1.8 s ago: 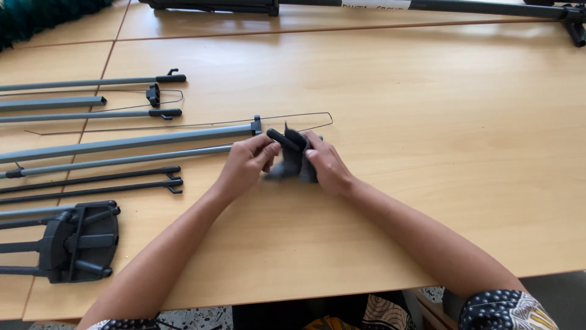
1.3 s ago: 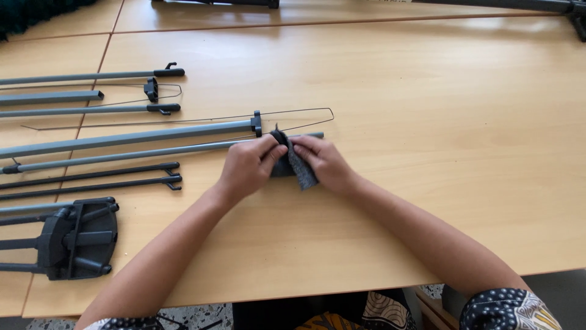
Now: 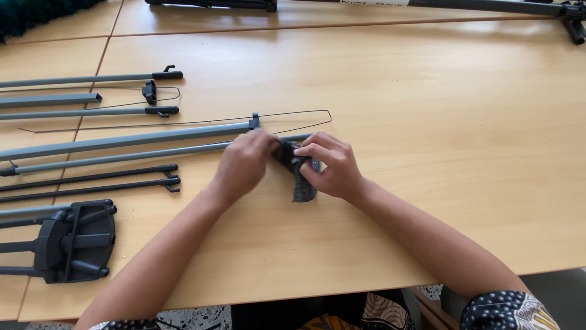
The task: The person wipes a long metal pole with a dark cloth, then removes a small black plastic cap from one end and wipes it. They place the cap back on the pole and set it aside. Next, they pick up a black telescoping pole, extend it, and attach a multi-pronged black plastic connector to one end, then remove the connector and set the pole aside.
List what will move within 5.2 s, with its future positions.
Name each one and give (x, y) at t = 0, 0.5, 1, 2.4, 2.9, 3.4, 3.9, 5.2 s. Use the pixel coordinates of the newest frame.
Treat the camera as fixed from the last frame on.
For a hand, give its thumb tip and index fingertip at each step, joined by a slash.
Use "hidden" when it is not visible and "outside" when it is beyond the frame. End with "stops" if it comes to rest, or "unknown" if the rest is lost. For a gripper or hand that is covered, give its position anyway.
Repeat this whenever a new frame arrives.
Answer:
dark gray cloth: (303, 183) (312, 201) (331, 194) stops
small black hooked cap: (285, 152) (293, 156) (333, 123) (335, 122) (333, 121) (331, 119) (319, 127) (293, 142)
thin round gray metal pole: (137, 156) (137, 156) (136, 157) (145, 150) (140, 149) (138, 148) (132, 151) (97, 165)
square gray bar with wire loop: (128, 139) (128, 139) (128, 139) (131, 137) (125, 140) (122, 139) (121, 138) (90, 143)
left hand: (275, 144)/(275, 143) (292, 153)/(292, 148) (276, 150)/(277, 137) (267, 137)/(267, 129) (265, 134)/(264, 126) (263, 132)/(262, 123) (264, 137)/(265, 130) (235, 137)/(224, 140)
right hand: (306, 158)/(297, 156) (294, 160)/(291, 146) (343, 122)/(341, 118) (346, 120)/(345, 119) (344, 116)/(344, 114) (344, 115)/(342, 113) (330, 122)/(331, 126) (313, 145)/(315, 121)

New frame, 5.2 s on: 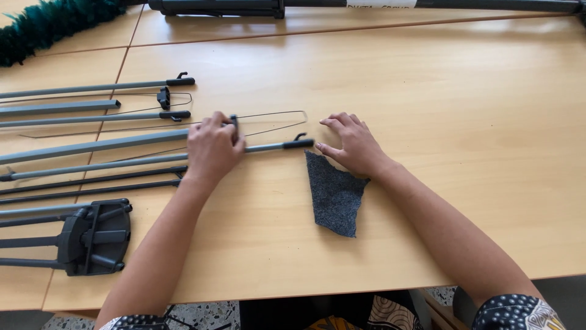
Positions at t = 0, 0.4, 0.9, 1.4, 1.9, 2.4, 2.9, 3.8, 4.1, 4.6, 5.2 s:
small black hooked cap: (299, 143) (187, 150) stops
thin round gray metal pole: (114, 165) (58, 173) stops
square gray bar with wire loop: (108, 145) (46, 157) stops
black telescoping tripod pole: (419, 3) (419, 3) (419, 3) (419, 3) (419, 3) (420, 13) (421, 36) (447, 77) (451, 83) (475, 87) (509, 83)
left hand: (243, 139)/(232, 142) (216, 129)/(220, 115) (230, 136)/(233, 128) (280, 153)/(275, 131) (280, 155)/(273, 131) (279, 154)/(272, 132) (276, 152)/(269, 133) (228, 134)/(215, 103) (234, 134)/(224, 105) (225, 132)/(221, 106) (194, 128)/(185, 109)
right hand: (317, 146)/(320, 122) (322, 139)/(326, 122) (323, 138)/(327, 125) (312, 114)/(326, 93) (322, 43)/(338, 9) (333, 27)/(339, 12) (319, 58)/(335, 42) (340, 98)/(352, 81) (346, 102)/(356, 89) (368, 98)/(380, 88) (417, 96)/(424, 80)

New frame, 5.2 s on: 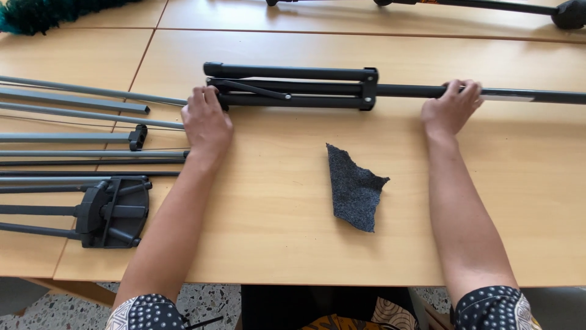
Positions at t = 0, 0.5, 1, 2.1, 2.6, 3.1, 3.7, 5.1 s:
black telescoping tripod pole: (537, 96) (548, 95) (536, 84) (437, 84) (365, 91) (357, 94) (338, 85) (311, 94)
left hand: (220, 113)/(213, 93) (231, 113)/(216, 91) (229, 108)/(196, 74) (217, 96)/(202, 66) (245, 101)/(252, 79) (234, 98)/(238, 87) (181, 80)/(184, 86) (231, 102)/(214, 92)
right hand: (439, 103)/(447, 89) (449, 100)/(452, 86) (425, 87)/(430, 83) (433, 93)/(452, 86) (368, 100)/(382, 92) (373, 103)/(394, 93) (437, 83)/(441, 75) (548, 86)/(559, 83)

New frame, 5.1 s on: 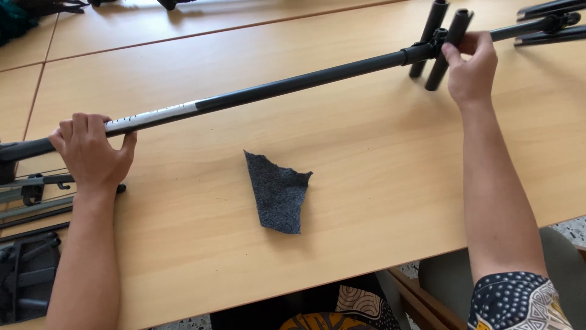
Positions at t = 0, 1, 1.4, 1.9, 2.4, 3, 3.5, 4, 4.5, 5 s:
black telescoping tripod pole: (201, 106) (219, 108) (224, 104) (227, 105) (225, 114) (226, 114) (222, 115) (217, 114) (215, 110) (209, 113)
left hand: (132, 129)/(107, 124) (257, 106)/(261, 93) (274, 100)/(264, 90) (278, 100)/(268, 92) (279, 110)/(267, 101) (277, 111)/(265, 106) (273, 112)/(261, 110) (272, 110)/(260, 109) (278, 108)/(268, 97) (273, 109)/(263, 99)
right hand: (447, 43)/(457, 38) (447, 47)/(464, 59) (452, 42)/(461, 49) (458, 43)/(464, 51) (546, 43)/(509, 47) (514, 60)/(507, 80) (514, 63)/(510, 81) (530, 55)/(525, 81) (513, 52)/(502, 65) (499, 59)/(503, 71)

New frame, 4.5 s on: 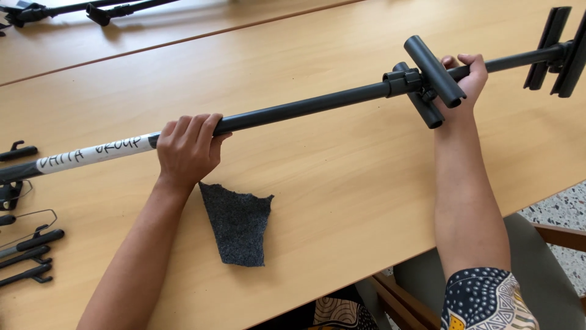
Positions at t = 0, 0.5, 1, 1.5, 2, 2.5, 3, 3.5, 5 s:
black telescoping tripod pole: (157, 139) (153, 142) (159, 146) (162, 148) (151, 146) (166, 149) (125, 136) (136, 140) (138, 136)
left hand: (229, 130)/(217, 118) (225, 131)/(213, 120) (229, 137)/(213, 131) (232, 141)/(215, 135) (225, 139)/(208, 134) (237, 141)/(220, 136) (195, 131)/(175, 133) (205, 137)/(191, 129) (212, 126)/(193, 121)
right hand: (460, 55)/(451, 68) (448, 61)/(453, 73) (446, 67)/(448, 81) (443, 69)/(449, 81) (435, 71)/(444, 84) (447, 75)/(454, 86) (472, 75)/(479, 86) (448, 73)/(455, 83) (345, 104)/(339, 77)

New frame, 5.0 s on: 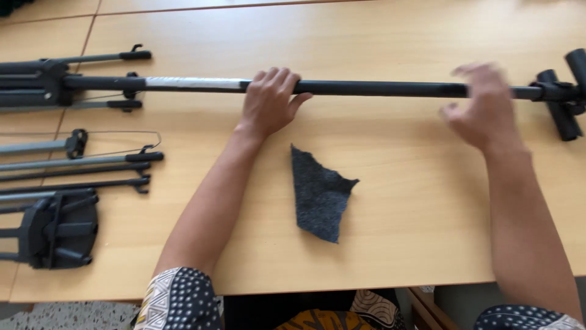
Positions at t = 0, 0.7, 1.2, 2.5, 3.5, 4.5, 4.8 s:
black telescoping tripod pole: (245, 86) (325, 83) (325, 82) (305, 75) (275, 83) (256, 94) (250, 94)
left hand: (312, 93)/(296, 84) (275, 85)/(271, 84) (271, 77)/(269, 78) (242, 68)/(245, 77) (215, 83)/(211, 95) (197, 97)/(200, 101) (198, 95)/(198, 97)
right hand: (451, 104)/(456, 73) (523, 102)/(530, 81) (559, 90)/(550, 84) outside/(579, 64) (585, 63)/(547, 51) outside/(567, 73) (548, 64)/(546, 75)

